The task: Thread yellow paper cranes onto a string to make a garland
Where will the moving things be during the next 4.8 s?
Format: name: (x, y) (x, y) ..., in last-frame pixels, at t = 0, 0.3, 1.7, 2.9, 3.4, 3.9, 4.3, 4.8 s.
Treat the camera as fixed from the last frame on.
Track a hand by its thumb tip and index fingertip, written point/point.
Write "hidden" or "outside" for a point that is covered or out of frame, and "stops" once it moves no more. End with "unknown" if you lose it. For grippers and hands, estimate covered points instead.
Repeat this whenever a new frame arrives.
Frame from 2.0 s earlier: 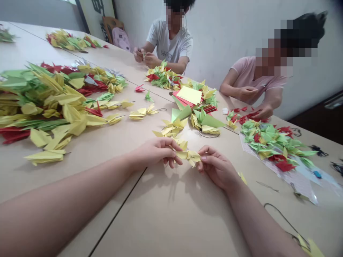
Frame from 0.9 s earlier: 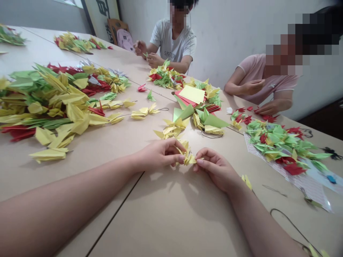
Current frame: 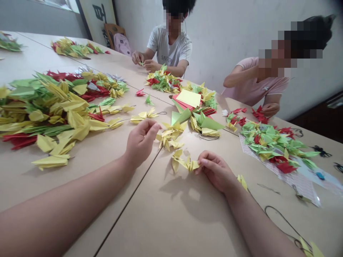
string of yellow paper cranes: (170, 141) (176, 144) (174, 144) (196, 185) (200, 182) (187, 174) (191, 174) (192, 173)
yellow paper crane: (190, 164) (211, 155) (219, 171) (216, 165) stops
left hand: (158, 125)/(160, 131) (182, 170)/(181, 148) (167, 142)/(168, 137) (176, 167)/(181, 153) (177, 170)/(184, 156) (176, 161)/(181, 154) stops
right hand: (198, 160)/(199, 164) (231, 152)/(221, 157) (238, 178)/(235, 176) (257, 241)/(259, 217) (212, 227)/(208, 208) (198, 194)/(196, 187) (210, 208)/(207, 204) (194, 208)/(196, 191)

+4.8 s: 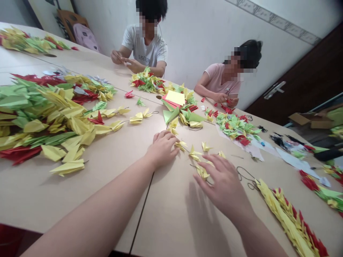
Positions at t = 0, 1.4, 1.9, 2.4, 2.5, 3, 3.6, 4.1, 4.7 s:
string of yellow paper cranes: (193, 153) hidden (222, 138) (188, 152) (192, 157) (194, 162) (187, 156) (190, 157) (190, 157)
left hand: (179, 148)/(180, 144) (188, 153)/(183, 127) (199, 194)/(215, 178) (168, 149)/(161, 135) (168, 148)/(161, 137) (158, 148)/(160, 144) (145, 136)/(152, 135) (159, 150)/(162, 132) (185, 164)/(185, 139)

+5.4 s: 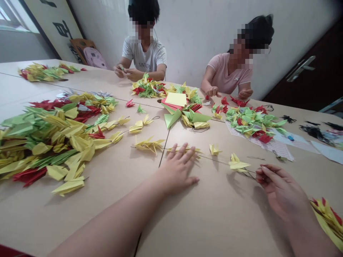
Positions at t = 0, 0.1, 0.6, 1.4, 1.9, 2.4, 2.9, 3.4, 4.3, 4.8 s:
string of yellow paper cranes: (174, 150) (170, 148) (160, 147) (142, 149) (151, 149) (149, 148) stops
yellow paper crane: (235, 159) (235, 159) (235, 159) hidden hidden (236, 160) (241, 154) (219, 171) (218, 161) (218, 162)
left hand: (203, 180)/(199, 155) (194, 174)/(192, 150) (184, 168)/(181, 149) (207, 183)/(204, 153) (215, 165)/(211, 168) (203, 152)/(199, 160) (211, 157)/(207, 157) (225, 167)/(221, 176) (220, 165)/(218, 169) (214, 159)/(213, 167)
right hand: (260, 167)/(262, 166) (260, 167)/(262, 166) (251, 170)/(250, 169) (235, 143)/(236, 141) (230, 144)/(230, 144) (247, 155)/(248, 155) (240, 157)/(242, 154) (226, 177)/(228, 176) (223, 169)/(227, 168) (225, 165)/(219, 167)

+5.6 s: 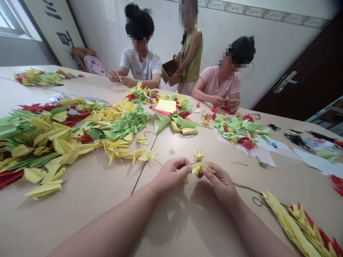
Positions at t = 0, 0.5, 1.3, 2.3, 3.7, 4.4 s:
right hand: (203, 168)/(199, 174) (203, 168)/(199, 173) (203, 166)/(199, 173) (204, 166)/(201, 172) (199, 171)/(204, 171) (202, 166)/(205, 169)

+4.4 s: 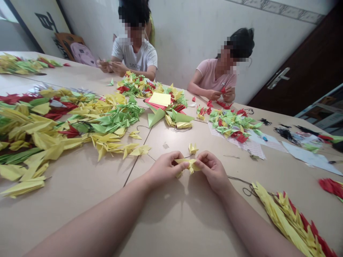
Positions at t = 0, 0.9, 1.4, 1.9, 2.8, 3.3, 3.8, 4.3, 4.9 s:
yellow paper crane: (193, 149) (193, 149) (193, 149) (193, 149) (193, 149) (193, 152) (194, 155) (205, 148) (196, 155)
yellow paper crane: (190, 165) (189, 165) (190, 167) (190, 167) (161, 134) (179, 149) (178, 146) (178, 148) (193, 175)
left hand: (189, 164)/(183, 167) (189, 165)/(183, 168) (189, 165)/(183, 169) (190, 164)/(183, 168) (158, 134)/(158, 140) (175, 147)/(172, 154) (174, 144)/(172, 151) (176, 145)/(173, 151) (190, 168)/(187, 173)
right hand: (195, 160)/(198, 163) (193, 163)/(196, 165) (194, 161)/(196, 166) (194, 163)/(196, 167) (206, 155)/(205, 160) (194, 154)/(195, 143) (194, 161)/(193, 159) (205, 150)/(205, 150) (197, 158)/(196, 160)

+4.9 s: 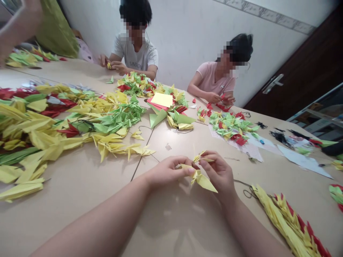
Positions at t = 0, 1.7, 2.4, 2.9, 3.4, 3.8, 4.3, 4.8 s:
string of yellow paper cranes: (122, 148) hidden (187, 150) (188, 147) (196, 153) (181, 158) (175, 166) (99, 177)
yellow paper crane: (202, 157) hidden (224, 170) (226, 173) (231, 178) (214, 183) (221, 178) (138, 179)
yellow paper crane: (199, 178) (190, 244) (177, 163) hidden hidden hidden (197, 156) (197, 156)
left hand: (196, 171)/(193, 175) (188, 229)/(184, 223) (168, 157)/(164, 166) (180, 139)/(176, 142) (192, 146)/(191, 148) (175, 146)/(172, 148) (173, 148)/(168, 153) (121, 140)/(116, 146)

